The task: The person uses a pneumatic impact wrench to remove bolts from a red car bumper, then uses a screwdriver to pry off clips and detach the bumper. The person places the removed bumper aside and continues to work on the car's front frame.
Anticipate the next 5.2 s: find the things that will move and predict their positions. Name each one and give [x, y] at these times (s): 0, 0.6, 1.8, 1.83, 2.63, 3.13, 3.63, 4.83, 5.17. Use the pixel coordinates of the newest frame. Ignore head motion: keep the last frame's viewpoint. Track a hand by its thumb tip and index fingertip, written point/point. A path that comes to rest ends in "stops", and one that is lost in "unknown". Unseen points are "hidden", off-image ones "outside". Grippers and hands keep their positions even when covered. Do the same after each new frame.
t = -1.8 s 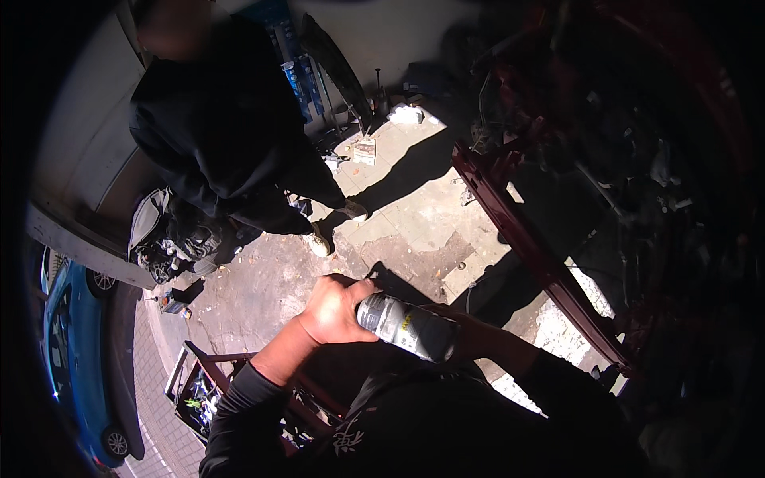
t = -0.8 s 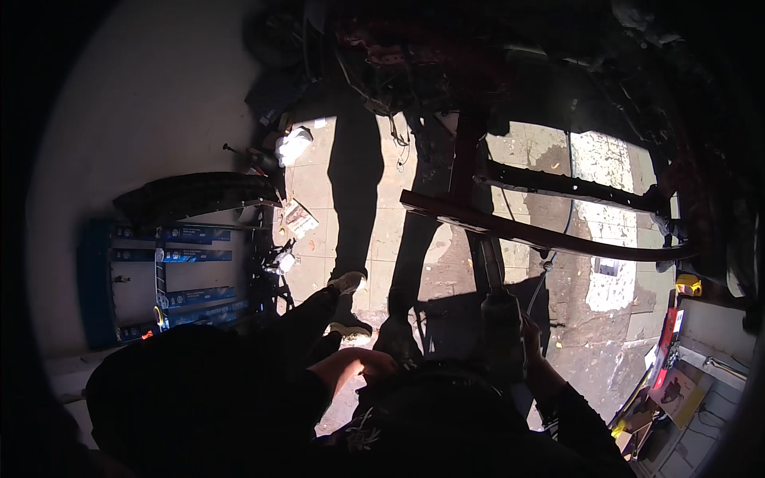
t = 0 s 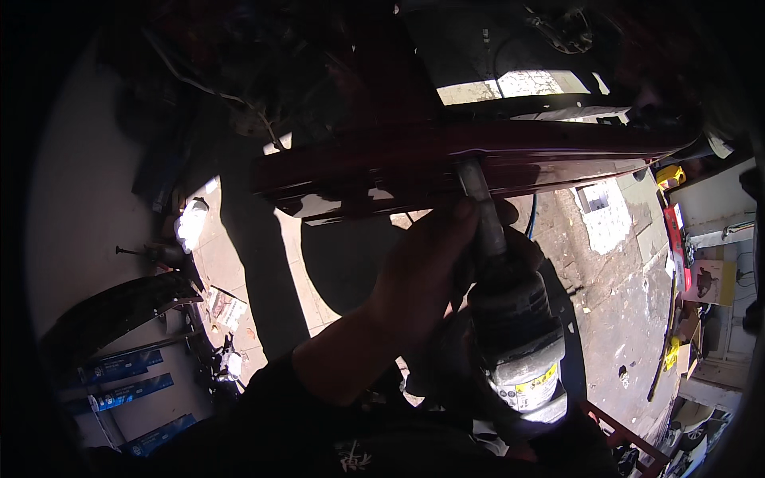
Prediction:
silver pneumatic impact wrench: [516, 341] [504, 331] [517, 405] [517, 402] [468, 380] [491, 334] [476, 320] [501, 368] [471, 394]
long steel socket: [479, 201] [476, 194] hidden hidden [434, 296] [456, 241] [452, 230] [465, 295] [419, 323]
blue and black air hose: [532, 221] hidden hidden hidden [533, 284] [544, 301] [540, 286] [521, 284] [523, 300]
left hand: [459, 203]/[508, 217] [443, 228]/[504, 230] [466, 324]/[467, 263] [468, 323]/[469, 261] [415, 324]/[439, 323] [428, 274]/[451, 271] [432, 262]/[472, 265] [451, 329]/[454, 320] [392, 339]/[417, 337]
right hand: [480, 334]/[476, 314] [471, 321]/[473, 299] [440, 409]/[449, 386] [441, 406]/[450, 382] [484, 338]/[458, 335] [460, 339]/[456, 323] [444, 318]/[438, 310] [481, 358]/[474, 353] [479, 344]/[449, 343]

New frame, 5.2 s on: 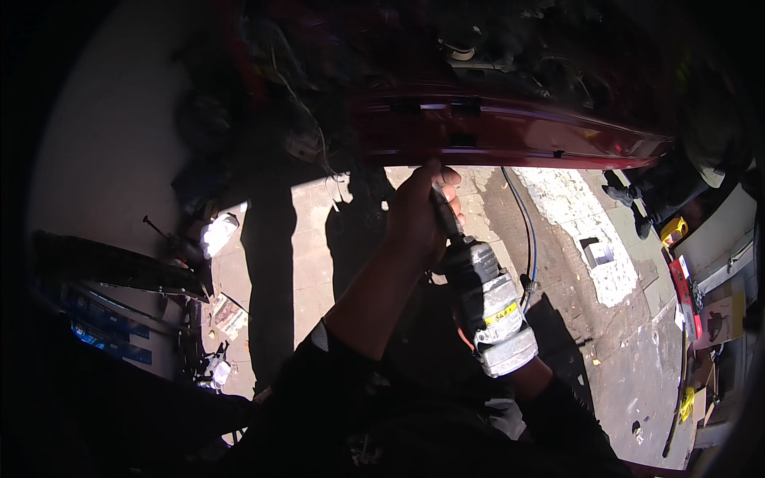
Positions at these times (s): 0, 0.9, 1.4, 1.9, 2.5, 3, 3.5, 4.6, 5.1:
silver pneumatic impact wrench: [491, 308] [435, 221] [410, 214] [428, 217] [427, 218] [427, 220] [423, 220] [426, 255] [477, 358]
long steel socket: [446, 213] [396, 125] [388, 121] [397, 116] [392, 118] [397, 119] [393, 121] [387, 144] [419, 299]
blue and black air hose: [530, 233] [507, 230] [490, 222] [479, 216] [492, 232] [497, 237] [486, 238] [507, 240] [555, 212]
left hand: [432, 160]/[448, 173] [368, 119]/[391, 111] [358, 119]/[392, 109] [369, 108]/[404, 105] [360, 112]/[398, 118] [361, 112]/[399, 118] [354, 115]/[398, 113] [354, 139]/[378, 127] [408, 264]/[407, 265]
right hand: [494, 284]/[466, 285] [412, 258]/[404, 233] [395, 239]/[385, 221] [371, 247]/[373, 241] [379, 252]/[376, 243] [381, 255]/[376, 248] [376, 257]/[376, 247] [417, 276]/[409, 263] [490, 333]/[475, 327]

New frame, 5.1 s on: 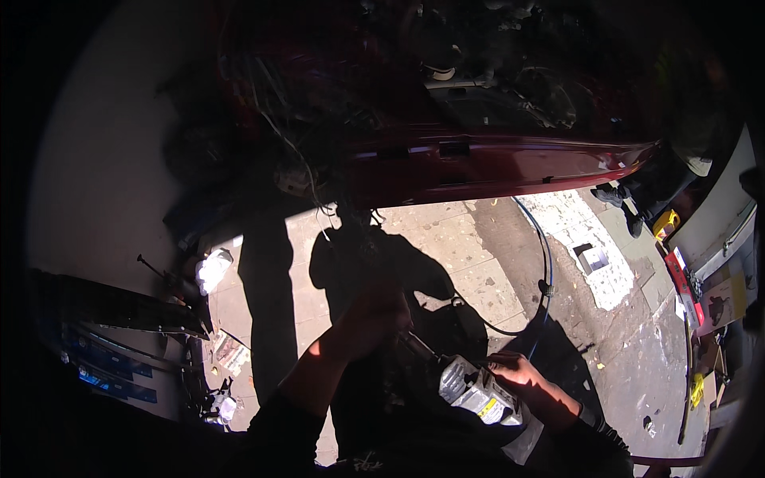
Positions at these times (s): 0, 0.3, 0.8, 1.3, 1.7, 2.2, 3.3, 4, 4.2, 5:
silver pneumatic impact wrench: [478, 394] [532, 411] hidden hidden hidden hidden hidden hidden hidden [674, 326]
long steel socket: [420, 347] [471, 365] [736, 222] hidden hidden hidden hidden hidden hidden hidden
blue and black air hose: [547, 257] [603, 262] hidden hidden hidden hidden [657, 248] stops
left hand: [407, 317]/[406, 318] [463, 342]/[460, 347] [685, 219]/[676, 240] unknown
right hand: [489, 371]/[475, 366] [564, 396]/[535, 362] unknown

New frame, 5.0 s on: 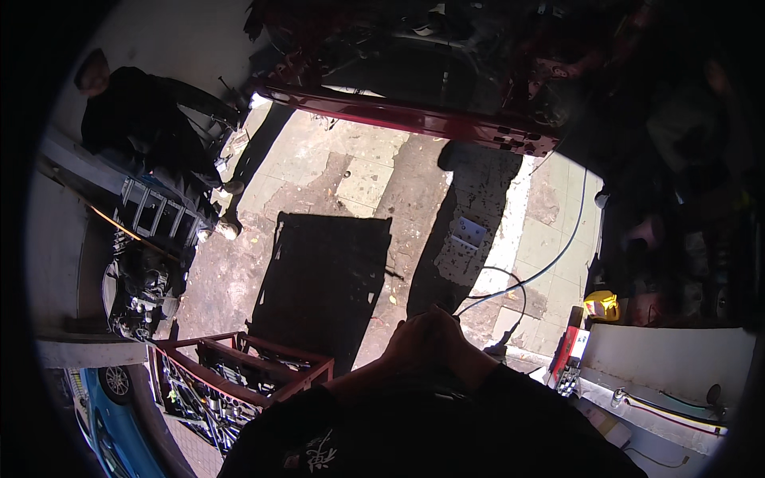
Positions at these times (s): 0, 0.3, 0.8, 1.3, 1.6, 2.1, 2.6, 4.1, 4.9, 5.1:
left hand: [436, 335]/[438, 315] [476, 270]/[474, 248] [385, 309]/[378, 305] [396, 289]/[391, 285] [403, 256]/[399, 247] [428, 298]/[420, 302] [465, 277]/[462, 276] [465, 277]/[459, 275] [401, 357]/[397, 352] [338, 412]/[333, 407]
right hand: [431, 308]/[417, 316] [481, 244]/[479, 254] [501, 217]/[499, 216] [507, 256]/[507, 256] [516, 267]/[518, 268] [480, 268]/[479, 267] [460, 263]/[458, 262] [494, 228]/[492, 223] [519, 336]/[522, 336] [502, 361]/[505, 356]

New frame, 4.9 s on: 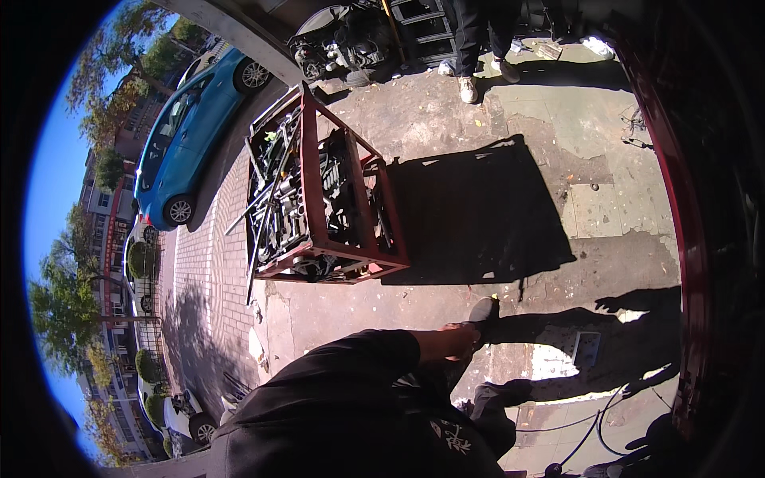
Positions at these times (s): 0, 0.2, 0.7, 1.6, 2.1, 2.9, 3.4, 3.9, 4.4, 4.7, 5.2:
green-handled screwdriver: hidden hidden hidden [250, 159] hidden hidden hidden [300, 78] [571, 444] hidden hidden
left hand: [468, 352]/[472, 343] [375, 318]/[377, 308] [252, 258]/[253, 253] [236, 195]/[238, 196] [252, 156]/[254, 157] [282, 120]/[284, 123] [300, 110]/[302, 103] [302, 95]/[301, 91] [561, 414]/[567, 409] [707, 340]/[699, 324] [717, 196]/[712, 222]
right hand: [519, 453]/[519, 453] [492, 455]/[497, 452] [411, 446]/[424, 442] [345, 356]/[355, 354] [339, 354]/[351, 354] [328, 353]/[340, 357] [353, 344]/[365, 351] [386, 328]/[415, 326] [560, 455]/[575, 438] unknown

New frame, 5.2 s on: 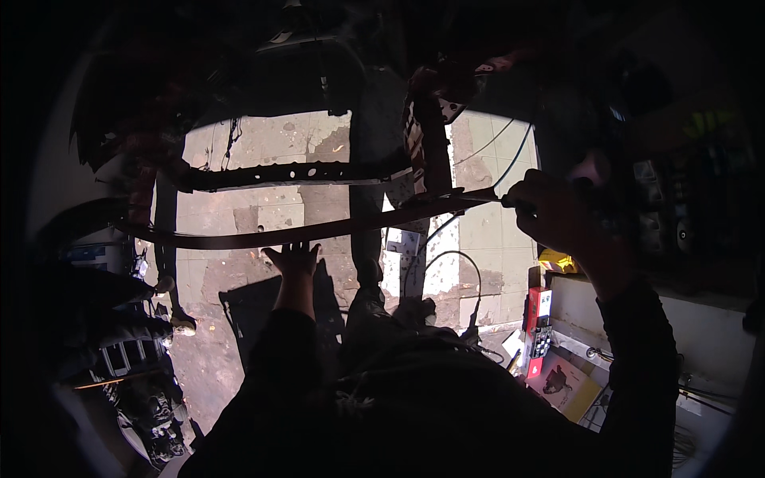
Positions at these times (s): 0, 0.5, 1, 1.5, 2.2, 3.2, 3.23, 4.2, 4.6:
green-handled screwdriver: [498, 201] [471, 199] [463, 197] [458, 204] hidden hidden hidden [150, 216] [138, 213]
red metal bumper beam: [305, 233] [309, 241] [308, 246] [306, 248] [211, 288] [162, 240] [160, 238] [173, 249] [167, 245]
left hand: [259, 247]/[287, 230] [275, 240]/[288, 226] [274, 244]/[293, 228] [285, 251]/[289, 235] [208, 339]/[229, 325] [138, 236]/[150, 229] [137, 233]/[148, 227] [141, 233]/[147, 229] [144, 235]/[146, 226]
right hand: [521, 214]/[515, 200] [496, 212]/[490, 196] [482, 204]/[478, 197] [476, 219]/[472, 207] [399, 309]/[386, 284] [164, 244]/[162, 232] [162, 242]/[161, 229] [153, 226]/[157, 224] [143, 226]/[145, 229]

